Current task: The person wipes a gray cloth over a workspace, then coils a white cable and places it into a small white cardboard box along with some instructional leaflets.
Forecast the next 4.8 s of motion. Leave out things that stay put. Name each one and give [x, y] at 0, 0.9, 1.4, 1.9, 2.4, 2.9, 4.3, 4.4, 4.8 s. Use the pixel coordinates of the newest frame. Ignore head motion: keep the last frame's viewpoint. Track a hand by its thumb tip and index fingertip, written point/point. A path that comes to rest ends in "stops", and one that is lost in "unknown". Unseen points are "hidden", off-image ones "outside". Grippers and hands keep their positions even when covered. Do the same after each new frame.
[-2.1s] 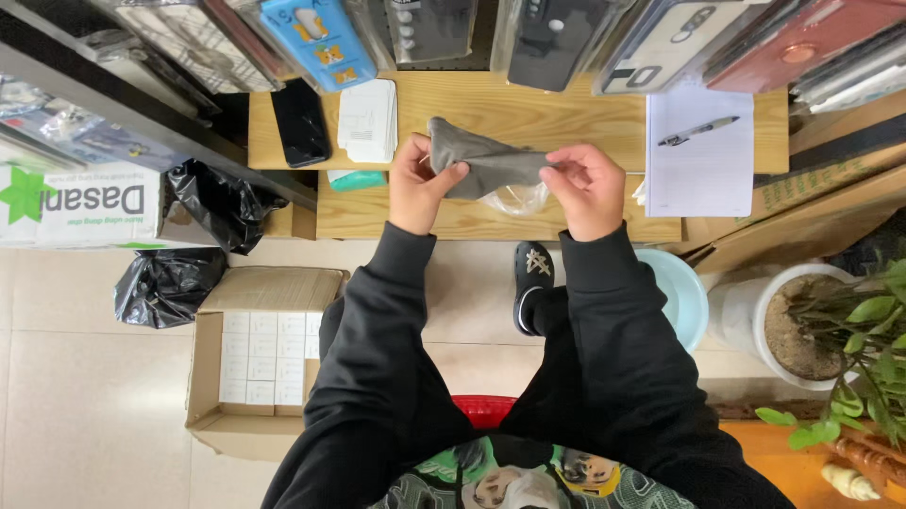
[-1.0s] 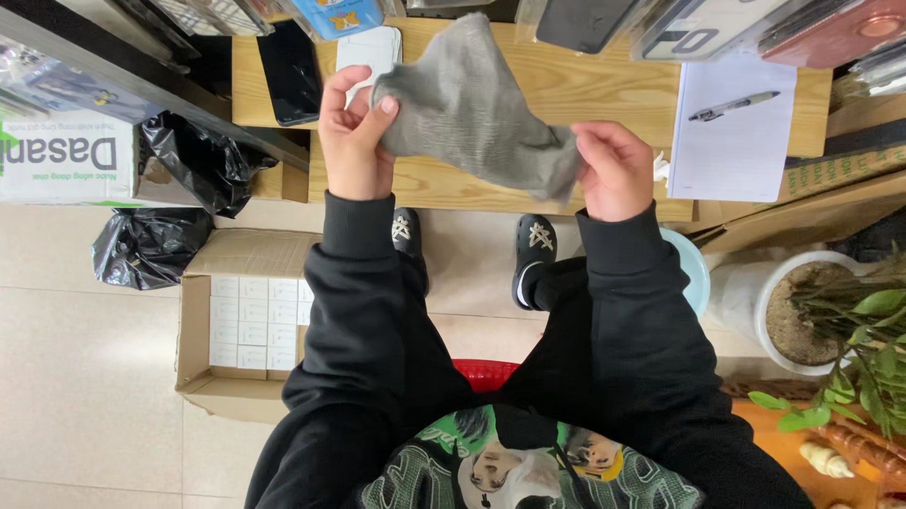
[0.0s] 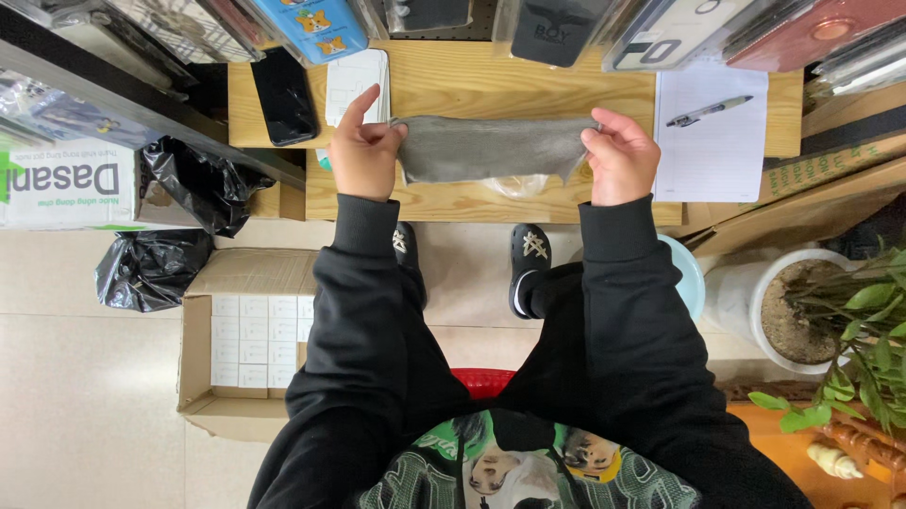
gray cloth: [493, 147] [501, 130] [497, 110] [500, 102] stops
left hand: [399, 130]/[376, 90] [405, 116]/[397, 116] [425, 75]/[422, 66] [434, 114]/[434, 99] [414, 125]/[417, 106] [424, 149]/[433, 135] [464, 98]/[472, 85] [493, 104]/[491, 81] [499, 112]/[466, 60]
right hand: [583, 133]/[595, 112] [597, 128]/[591, 117] [571, 105]/[584, 79] [568, 116]/[580, 108] [581, 128]/[587, 117] [571, 166]/[571, 144] [539, 80]/[547, 90] [497, 98]/[493, 75] [502, 108]/[510, 72]

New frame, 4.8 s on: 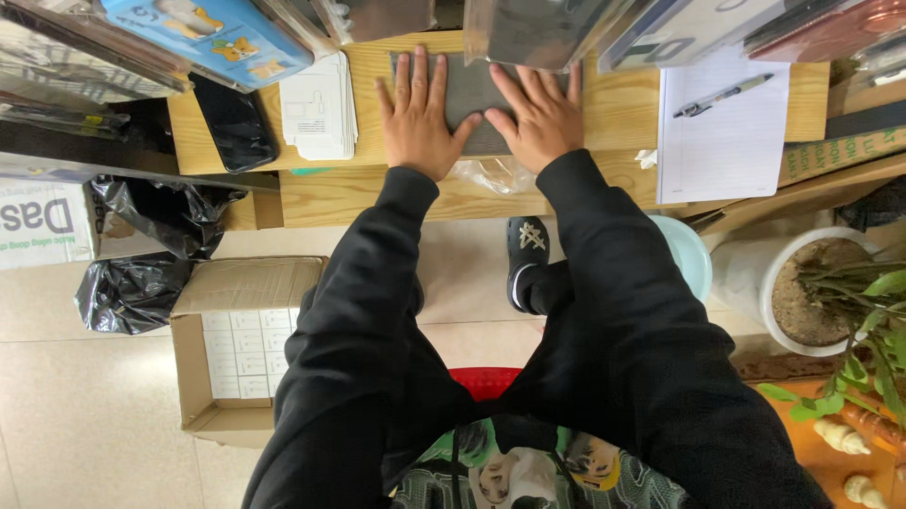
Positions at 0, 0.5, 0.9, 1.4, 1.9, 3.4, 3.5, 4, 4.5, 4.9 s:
gray cloth: [483, 102] [486, 106] [489, 101] [496, 156] [498, 107] [493, 98] [497, 97] [488, 97] [493, 125] [494, 140]
left hand: [484, 114]/[441, 54] [481, 147]/[448, 81] [417, 152]/[421, 157] [403, 105]/[402, 103] [436, 59]/[428, 50] [480, 106]/[452, 51] [479, 100]/[441, 44] [437, 155]/[422, 114] [403, 141]/[399, 138] [394, 116]/[391, 129]
right hand: [486, 111]/[493, 67] [495, 168]/[507, 101] [567, 145]/[558, 143] [587, 108]/[593, 98] [578, 66]/[586, 59] [504, 109]/[518, 68] [526, 104]/[544, 71] [537, 177]/[536, 103] [599, 130]/[596, 122] [595, 111]/[598, 111]

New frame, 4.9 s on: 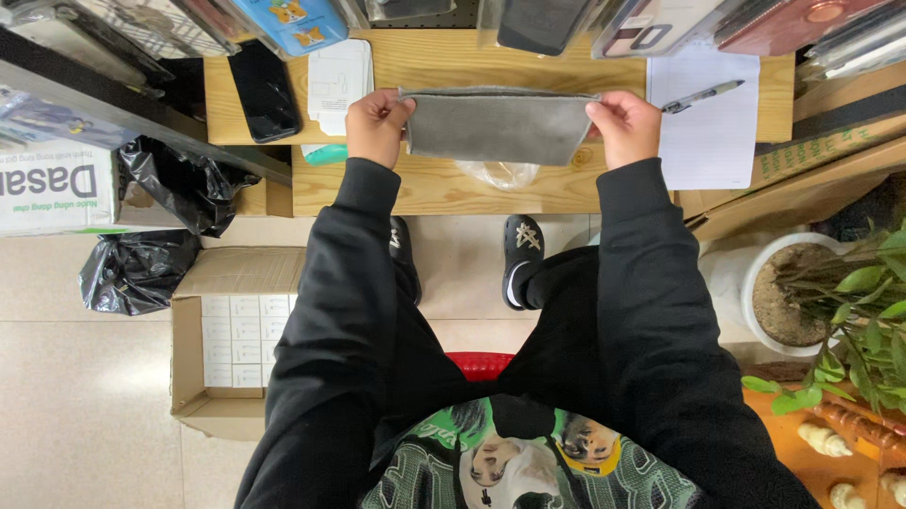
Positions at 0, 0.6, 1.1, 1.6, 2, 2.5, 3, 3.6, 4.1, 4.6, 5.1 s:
gray cloth: [498, 127] [498, 98] [498, 95] [494, 95] [498, 96] [494, 95] [494, 98] [497, 85] [496, 85] stops
left hand: [409, 102]/[405, 113] [460, 82]/[453, 67] [484, 100]/[465, 51] [421, 133]/[404, 144] [408, 139]/[402, 137] [414, 141]/[410, 124] [408, 136]/[418, 132] [413, 69]/[417, 58] [411, 71]/[413, 57] [488, 91]/[485, 66] [474, 100]/[450, 51]
right hand: [589, 105]/[591, 105] [536, 63]/[545, 54] [521, 89]/[534, 61] [505, 117]/[519, 97] [496, 137]/[501, 127] [540, 161]/[545, 130] [570, 134]/[554, 132] [582, 72]/[576, 73] [583, 70]/[574, 72] [491, 88]/[487, 63] [510, 99]/[517, 63]

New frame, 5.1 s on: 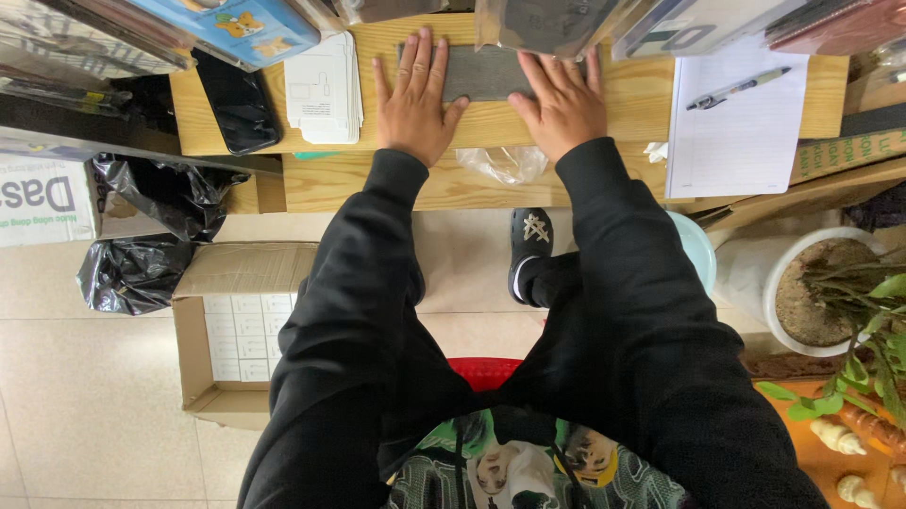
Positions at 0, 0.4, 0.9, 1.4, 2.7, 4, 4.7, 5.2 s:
gray cloth: [490, 73] [498, 74] [501, 84] [501, 107] [491, 101] [493, 104] [523, 101] [531, 94]
left hand: [471, 96]/[443, 39] [411, 101]/[413, 55] [393, 93]/[395, 86] [404, 84]/[409, 74] [476, 137]/[441, 72] [398, 139]/[378, 136] [494, 113]/[500, 84] [470, 124]/[466, 116]
right hand: [512, 94]/[521, 50] [585, 102]/[585, 66] [605, 77]/[599, 72] [595, 75]/[585, 70] [525, 121]/[536, 73] [480, 131]/[483, 123] [534, 81]/[532, 82] [560, 82]/[572, 96]

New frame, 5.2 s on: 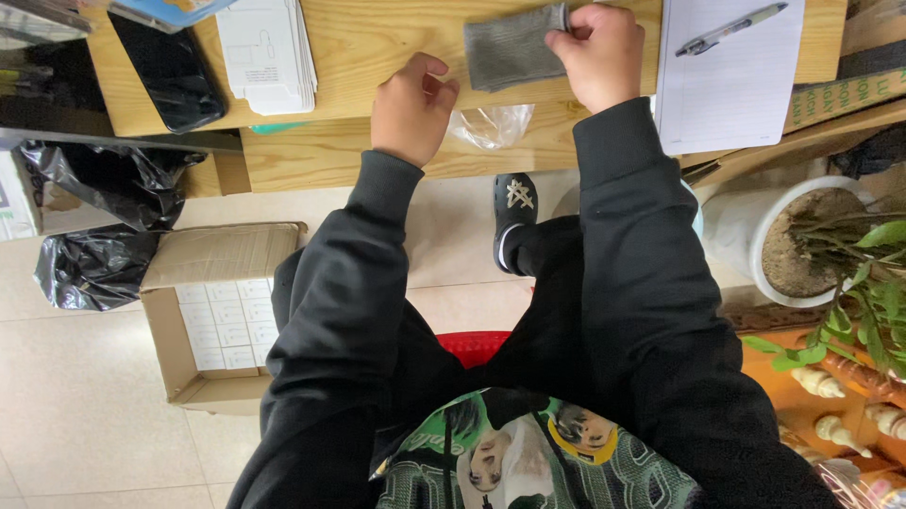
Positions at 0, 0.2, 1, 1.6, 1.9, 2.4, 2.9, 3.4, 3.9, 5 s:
gray cloth: [515, 48] [526, 47] [513, 48] [487, 34] [453, 53] [495, 55] [492, 70] [490, 55] [491, 83] [474, 96]
left hand: [449, 86]/[443, 76] [456, 87]/[450, 76] [511, 95]/[475, 21] [477, 85]/[445, 40] [449, 76]/[439, 67] [451, 102]/[434, 24] [464, 111]/[456, 38] [494, 140]/[470, 52] [438, 108]/[458, 87] [431, 81]/[422, 85]
right hand: [547, 33]/[561, 48] [560, 33]/[599, 52] [548, 21]/[552, 28] [517, 8]/[516, 8] [457, 43]/[454, 44] [538, 44]/[530, 39] [535, 51]/[535, 44] [479, 78]/[475, 40] [534, 111]/[517, 69] [512, 80]/[520, 88]

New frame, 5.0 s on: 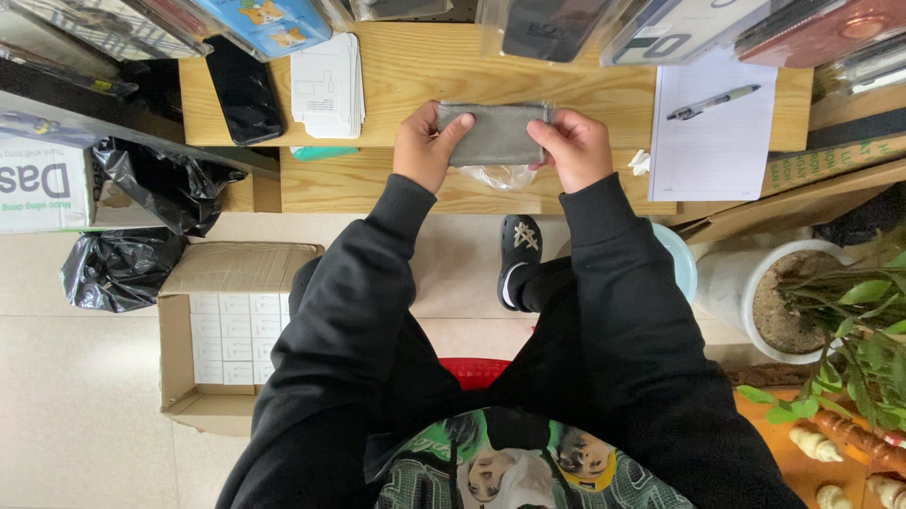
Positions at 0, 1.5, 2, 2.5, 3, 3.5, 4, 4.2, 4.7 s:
gray cloth: [494, 134] [498, 112] [514, 145] [604, 100] stops
left hand: [459, 119]/[450, 122] [471, 148]/[465, 80] [416, 123]/[405, 97] [495, 219]/[483, 193] [265, 272]/[244, 260] [393, 309]/[359, 268] [418, 245]/[414, 222] [545, 220]/[544, 195] [516, 294]/[513, 268]
right hand: [527, 122]/[534, 130] [480, 161]/[472, 111] [532, 146]/[531, 132] [615, 94]/[658, 63] [646, 236]/[663, 206] [588, 293]/[610, 261] [548, 255]/[565, 237] [497, 185]/[503, 185] [478, 152]/[476, 148]

